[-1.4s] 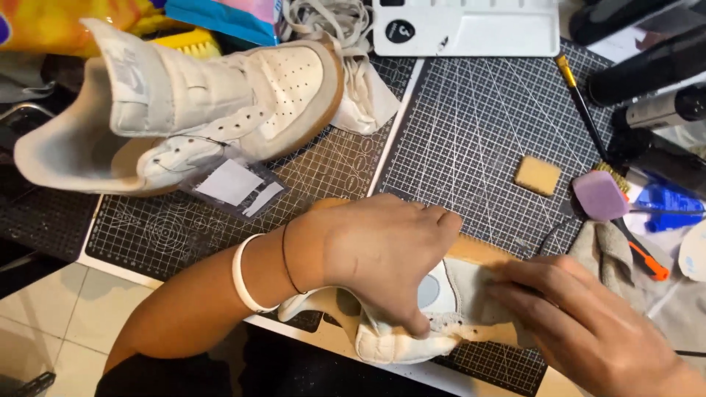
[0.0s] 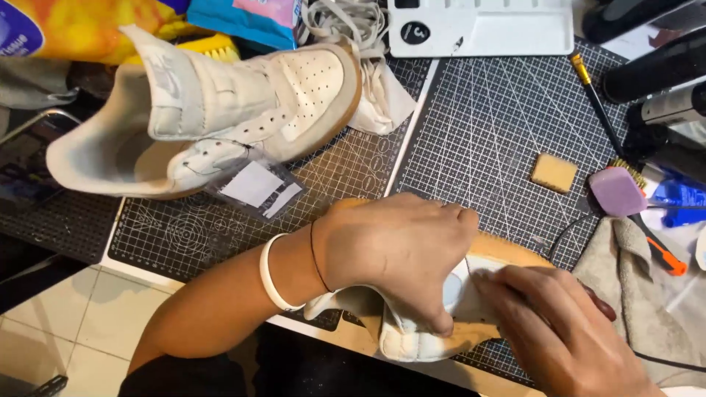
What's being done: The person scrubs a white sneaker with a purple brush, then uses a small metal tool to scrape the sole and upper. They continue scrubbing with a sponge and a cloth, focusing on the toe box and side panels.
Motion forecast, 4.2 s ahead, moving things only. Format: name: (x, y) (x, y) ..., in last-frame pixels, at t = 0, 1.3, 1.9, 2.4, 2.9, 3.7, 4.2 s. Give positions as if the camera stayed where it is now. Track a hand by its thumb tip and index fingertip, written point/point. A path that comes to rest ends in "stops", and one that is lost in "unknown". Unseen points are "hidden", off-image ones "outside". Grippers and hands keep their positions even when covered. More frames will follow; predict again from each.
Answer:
white sneaker with gum sole: (447, 296) (451, 300) (461, 298) (459, 296) (463, 299) (458, 295) (457, 298)
left hand: (447, 335)/(454, 247) (452, 340)/(462, 248) (466, 336)/(465, 251) stops
right hand: (493, 307)/(484, 281) (499, 309)/(492, 277) (515, 316)/(501, 275) (539, 323)/(517, 283) (534, 326)/(524, 286) (524, 321)/(516, 275) (532, 319)/(521, 278)

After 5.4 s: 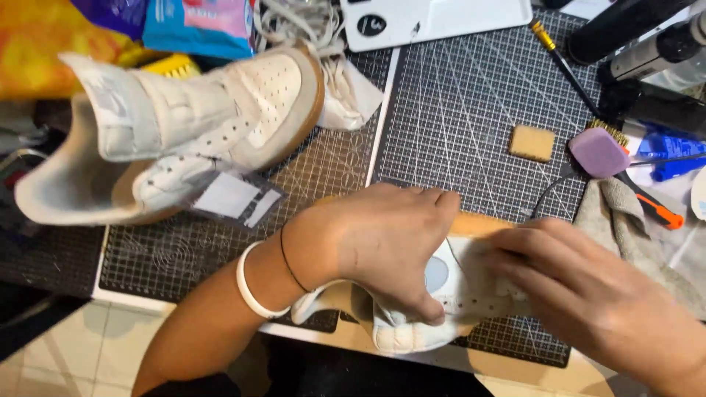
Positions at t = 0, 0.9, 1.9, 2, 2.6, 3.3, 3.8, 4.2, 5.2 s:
white sneaker with gum sole: (435, 280) (430, 276) (432, 273) (434, 273) (432, 273) (432, 272) (435, 272) (438, 270) (446, 257)
left hand: (440, 319)/(435, 229) (436, 315)/(434, 227) (447, 315)/(440, 221) (445, 314)/(439, 220) (437, 313)/(437, 223) (442, 314)/(439, 222) (444, 315)/(437, 221) (448, 316)/(441, 221) (432, 314)/(446, 214)
right hand: (512, 285)/(492, 257) (549, 277)/(519, 250) (494, 268)/(482, 230) (504, 278)/(490, 240) (546, 268)/(515, 247) (512, 281)/(499, 249) (563, 271)/(521, 260) (507, 284)/(488, 243) unknown

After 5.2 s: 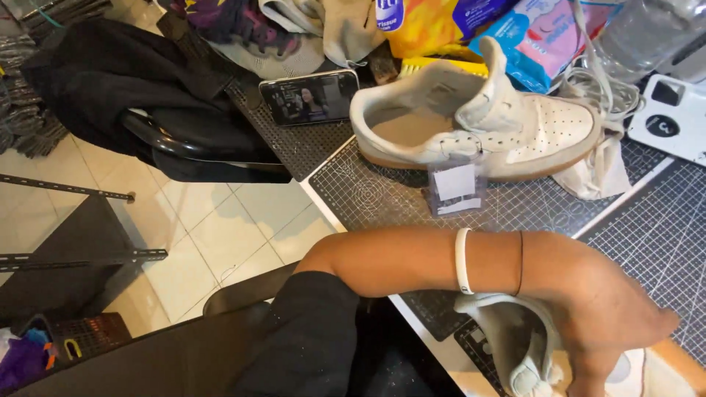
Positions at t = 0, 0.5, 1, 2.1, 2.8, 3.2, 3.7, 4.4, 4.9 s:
white sneaker with gum sole: (623, 369) (630, 374) (647, 374) (645, 380) (650, 385) outside outside outside outside
left hand: outside/(643, 333) outside/(659, 338) outside/(661, 337) outside/(664, 340) outside/(660, 339) outside outside outside outside

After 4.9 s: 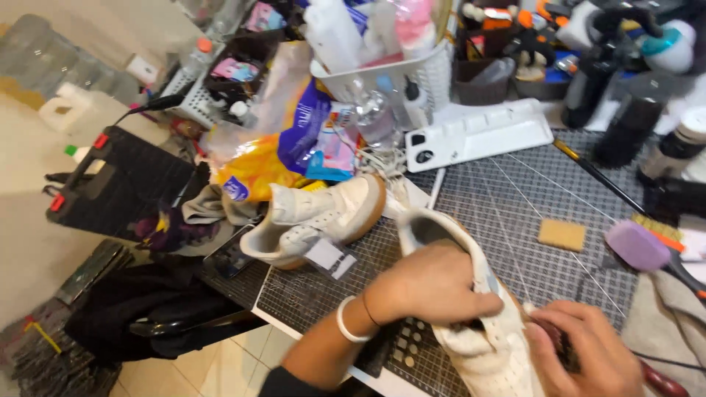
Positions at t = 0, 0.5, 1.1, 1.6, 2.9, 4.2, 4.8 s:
white sneaker with gum sole: (483, 303) (438, 266) (474, 292) (475, 286) (472, 287) stops
small folded piece of sandpaper: (546, 329) (542, 322) (538, 316) (519, 302) (502, 304) hidden (500, 316)
left hand: (496, 302)/(468, 303) (450, 303)/(435, 301) (495, 297)/(457, 294) (488, 293)/(460, 290) (488, 287)/(453, 288) (483, 289)/(449, 288) (484, 290)/(458, 290)
right hand: (532, 323)/(534, 313) (485, 281)/(483, 268) (533, 321)/(535, 308) (516, 313)/(513, 298) (513, 317)/(505, 298) (529, 345)/(503, 324) (524, 356)/(500, 331)

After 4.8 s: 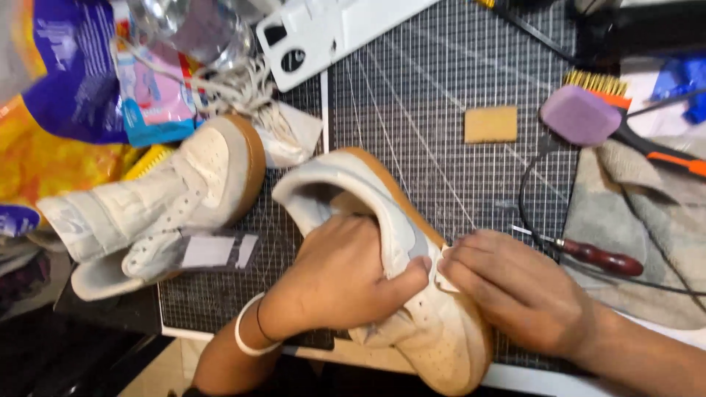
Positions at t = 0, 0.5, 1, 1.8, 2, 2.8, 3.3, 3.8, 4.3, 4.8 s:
small folded piece of sandpaper: (446, 273) hidden hidden hidden hidden hidden hidden (458, 278) (449, 298) (437, 322)
right hand: (483, 317)/(450, 294) (465, 306)/(445, 294) (476, 347)/(443, 303) (475, 321)/(450, 294) (475, 328)/(452, 296) (478, 339)/(441, 312) (469, 347)/(434, 311) (498, 318)/(465, 291) (497, 332)/(453, 303) (481, 341)/(450, 311)

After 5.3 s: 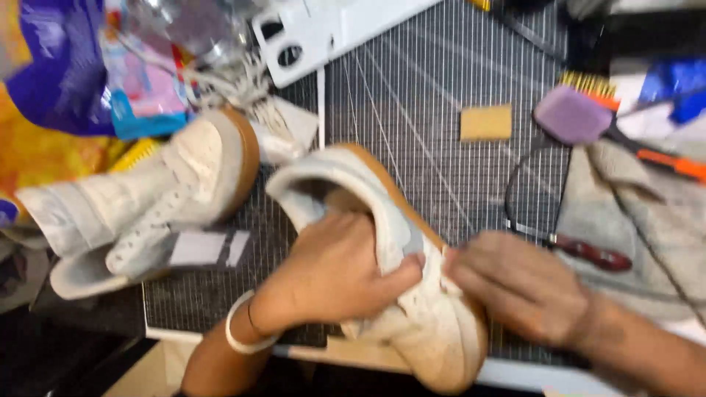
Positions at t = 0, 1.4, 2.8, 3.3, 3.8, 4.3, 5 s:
white sneaker with gum sole: (395, 260) (389, 273) (374, 289) (365, 282) (368, 272) stops
small folded piece of sandpaper: (449, 273) (429, 329) (444, 310) (421, 313) (411, 307) (413, 287) (417, 272)
left hand: (413, 262)/(376, 272) (411, 269)/(375, 279) (395, 278)/(346, 305) (389, 280)/(334, 301) (390, 275)/(339, 293) (389, 275)/(340, 289) (383, 278)/(346, 291)
right hand: (490, 320)/(454, 294) (468, 342)/(439, 314) (449, 309)/(449, 288) (421, 313)/(411, 306) (412, 308)/(403, 297) (415, 295)/(409, 286) (426, 272)/(418, 277)

